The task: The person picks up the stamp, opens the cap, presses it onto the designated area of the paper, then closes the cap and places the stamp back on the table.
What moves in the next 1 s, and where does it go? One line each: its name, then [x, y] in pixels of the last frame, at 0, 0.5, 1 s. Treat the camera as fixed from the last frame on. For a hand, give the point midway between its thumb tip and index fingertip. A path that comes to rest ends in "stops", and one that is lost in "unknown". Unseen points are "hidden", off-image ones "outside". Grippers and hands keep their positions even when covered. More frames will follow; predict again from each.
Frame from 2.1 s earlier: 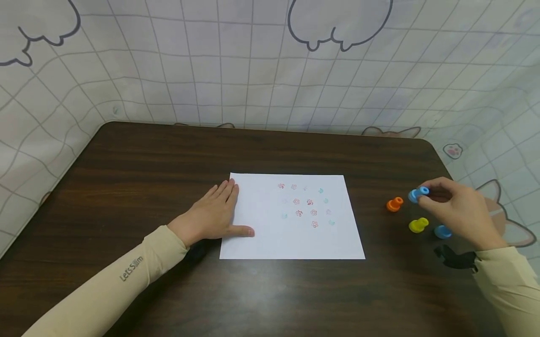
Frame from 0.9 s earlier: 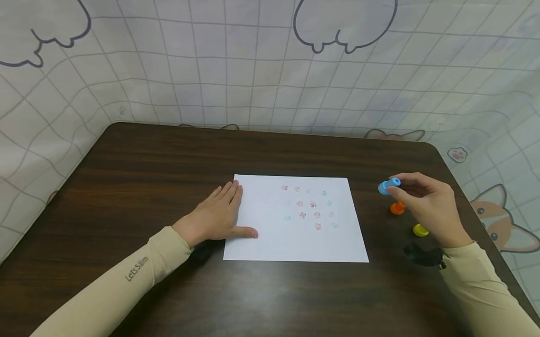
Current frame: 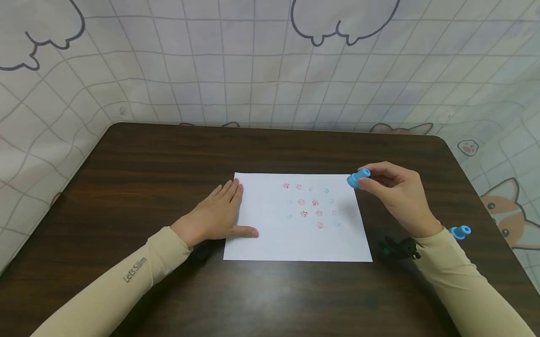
light blue stamp: [359, 177] [339, 176] [334, 181]
light blue stamp cap: [351, 181] [331, 180] [327, 186]
right hand: [354, 177] [337, 176] [332, 180]

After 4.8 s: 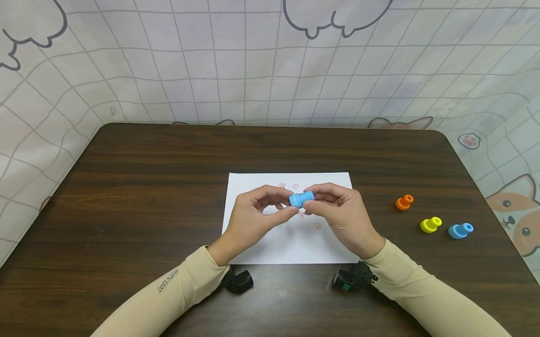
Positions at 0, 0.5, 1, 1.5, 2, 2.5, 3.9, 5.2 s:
light blue stamp cap: [293, 201] [293, 201] [292, 202] [292, 201] [292, 202] [292, 202] [291, 204] [279, 191]
left hand: [292, 203] [292, 203] [293, 204] [292, 204] [292, 203] [291, 203] [290, 205] [277, 191]

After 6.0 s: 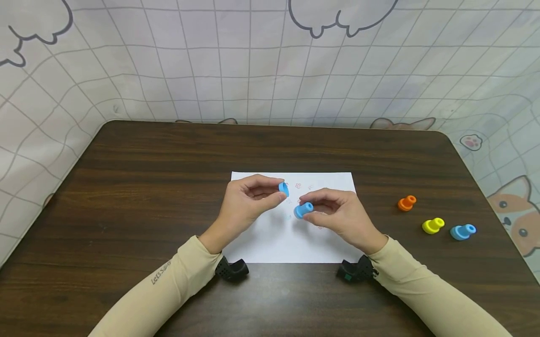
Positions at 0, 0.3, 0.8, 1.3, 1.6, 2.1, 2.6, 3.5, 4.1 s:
light blue stamp: [304, 210] [303, 213] [305, 212] [306, 216] [306, 219] stops
right hand: [300, 207] [299, 210] [302, 211] [303, 215] [302, 217] stops

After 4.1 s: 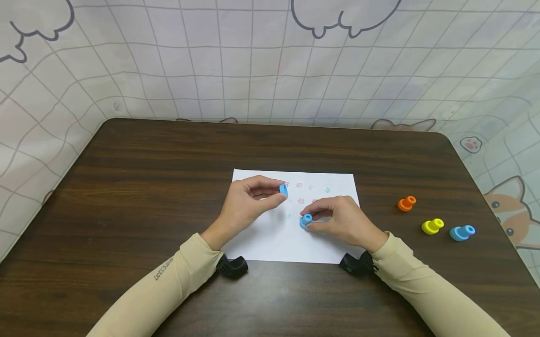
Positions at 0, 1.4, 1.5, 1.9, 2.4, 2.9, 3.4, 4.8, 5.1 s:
light blue stamp: [306, 221] [304, 221] [304, 221] [304, 220] [311, 209] [320, 198] [320, 196] [311, 205] [310, 205]
light blue stamp cap: [284, 190] [284, 190] [283, 191] [283, 191] [283, 191] [285, 193] [296, 202] [301, 209] [300, 209]
left hand: [283, 191] [284, 191] [283, 191] [283, 191] [283, 191] [285, 193] [294, 202] [300, 210] [300, 210]
right hand: [302, 219] [300, 220] [299, 220] [300, 218] [308, 208] [316, 198] [317, 196] [308, 206] [308, 206]

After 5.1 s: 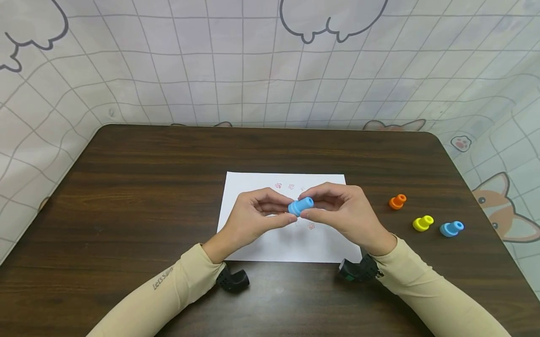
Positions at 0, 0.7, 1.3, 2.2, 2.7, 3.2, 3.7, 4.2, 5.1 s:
light blue stamp: [302, 205] [301, 206] [302, 206] [344, 196] [363, 198] [376, 203] [387, 210] [391, 217] [394, 221]
light blue stamp cap: [293, 209] [293, 210] [293, 210] [335, 200] [355, 202] [370, 206] [381, 213] [386, 219] [389, 225]
left hand: [293, 210] [292, 210] [292, 208] [265, 185] [256, 192] [250, 201] [247, 209] unknown
right hand: [300, 206] [298, 206] [300, 206] [340, 196] [358, 198] [371, 202] [379, 209] [383, 215] [385, 219]

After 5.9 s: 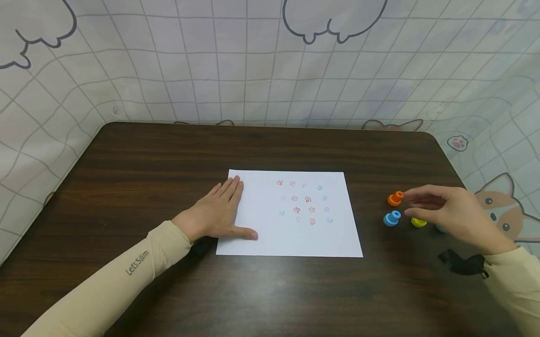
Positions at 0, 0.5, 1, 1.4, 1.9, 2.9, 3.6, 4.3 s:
orange stamp: [396, 198] [396, 198] [396, 198] [396, 198] [396, 197] [393, 187] [371, 181] [333, 179]
right hand: [400, 204] [404, 192] [395, 190] [392, 194] [393, 196] [390, 182] [369, 178] [333, 175]

